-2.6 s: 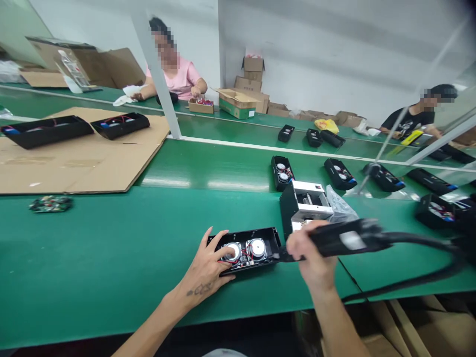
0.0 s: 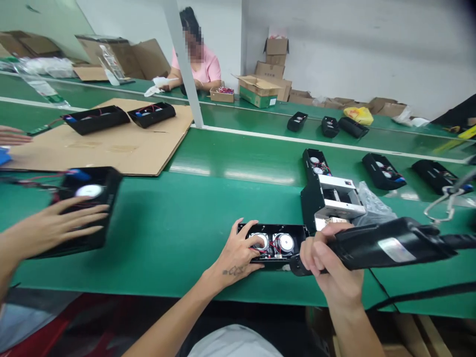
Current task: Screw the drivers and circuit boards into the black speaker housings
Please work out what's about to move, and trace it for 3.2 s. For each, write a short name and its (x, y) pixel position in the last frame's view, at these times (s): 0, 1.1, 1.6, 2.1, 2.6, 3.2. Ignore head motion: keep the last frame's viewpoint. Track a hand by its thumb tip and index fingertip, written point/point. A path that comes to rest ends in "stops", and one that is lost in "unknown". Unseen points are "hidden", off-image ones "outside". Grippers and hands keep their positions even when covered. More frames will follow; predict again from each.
black electric screwdriver: (376, 246) hidden (324, 244) (367, 254) (414, 271) (394, 264)
left hand: (265, 265)/(261, 256) (262, 256)/(264, 256) (262, 269)/(261, 257) (260, 264)/(260, 255) (278, 271)/(279, 264) (349, 185)/(343, 186)

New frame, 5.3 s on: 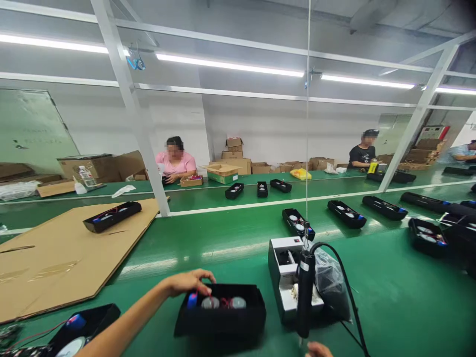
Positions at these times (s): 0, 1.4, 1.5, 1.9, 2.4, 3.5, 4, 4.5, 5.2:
black speaker housing: (222, 311) (225, 237) stops
black speaker housing: (74, 337) outside (178, 349) (226, 353) (222, 355) outside outside outside outside
green circuit board with wires: outside outside outside outside outside (185, 336) outside outside hidden
left hand: (215, 293)/(215, 284) outside/(129, 347) (160, 348)/(166, 333) outside (184, 339)/(189, 315) outside/(192, 352) (195, 353)/(202, 350) outside outside

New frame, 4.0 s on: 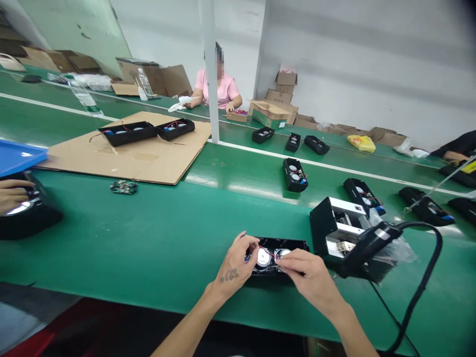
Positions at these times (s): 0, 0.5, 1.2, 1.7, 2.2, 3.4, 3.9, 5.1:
black electric screwdriver: (367, 249) (367, 249) (367, 249) (367, 249) (367, 249) (367, 249) (367, 249) (405, 235)
black speaker housing: (275, 260) (274, 261) (276, 261) (278, 259) (275, 250) (281, 250) (276, 252) (281, 262)
left hand: (258, 248)/(261, 248) (259, 284)/(267, 268) (258, 277)/(266, 270) (261, 279)/(264, 270) (269, 264)/(256, 253) (268, 265)/(259, 257) (263, 271)/(259, 263) (269, 280)/(266, 274)
right hand: (284, 264)/(275, 266) (281, 274)/(267, 277) (281, 278)/(265, 275) (280, 277)/(265, 273) (272, 259)/(268, 253) (270, 260)/(263, 247) (308, 249)/(306, 240) (363, 234)/(377, 232)

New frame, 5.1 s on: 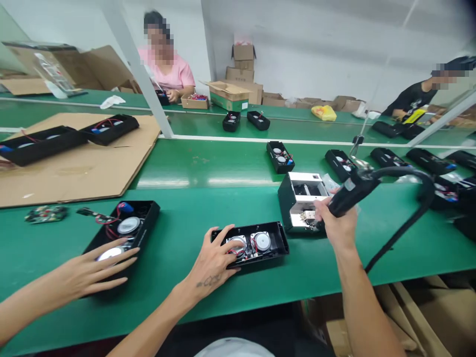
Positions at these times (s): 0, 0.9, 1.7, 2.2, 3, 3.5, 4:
black electric screwdriver: (348, 194) (275, 233) (259, 251) (294, 245) (345, 236) (406, 220) (342, 210)
left hand: (240, 268)/(235, 264) (243, 267)/(244, 258) (240, 259)/(248, 246) unknown
right hand: (313, 203)/(326, 198) (235, 243)/(246, 224) (217, 259)/(226, 250) unknown

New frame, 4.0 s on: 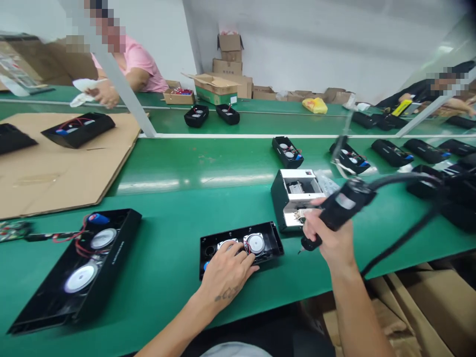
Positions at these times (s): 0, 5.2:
black electric screwdriver: (336, 211) (303, 216)
black speaker housing: (241, 252) (238, 160)
black speaker housing: (83, 268) (220, 259)
left hand: (256, 264)/(250, 262) (178, 255)/(193, 244)
right hand: (307, 212)/(313, 205) (274, 275)/(274, 271)

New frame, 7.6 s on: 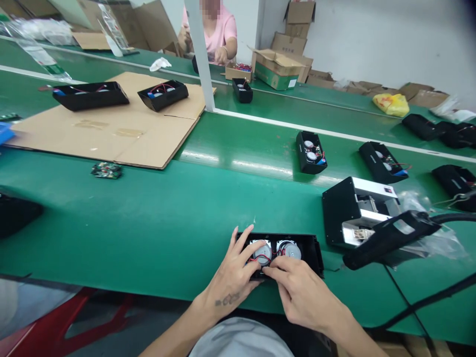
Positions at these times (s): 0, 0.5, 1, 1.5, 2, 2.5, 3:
black electric screwdriver: (388, 239) (388, 239) (388, 239) (388, 239) (389, 253) outside outside
black speaker housing: (277, 258) (282, 242) (281, 243) (282, 246) (275, 252) (282, 252) (282, 251)
left hand: (262, 273)/(259, 270) (266, 267)/(259, 253) (264, 261)/(254, 251) (262, 266)/(262, 258) (261, 270)/(256, 266) (268, 265)/(266, 265) (270, 269)/(267, 267)
right hand: (281, 277)/(262, 274) (274, 258)/(266, 250) (270, 256)/(263, 244) (274, 261)/(267, 248) (356, 244)/(362, 240) (436, 221)/(449, 234) (407, 276)/(422, 263)

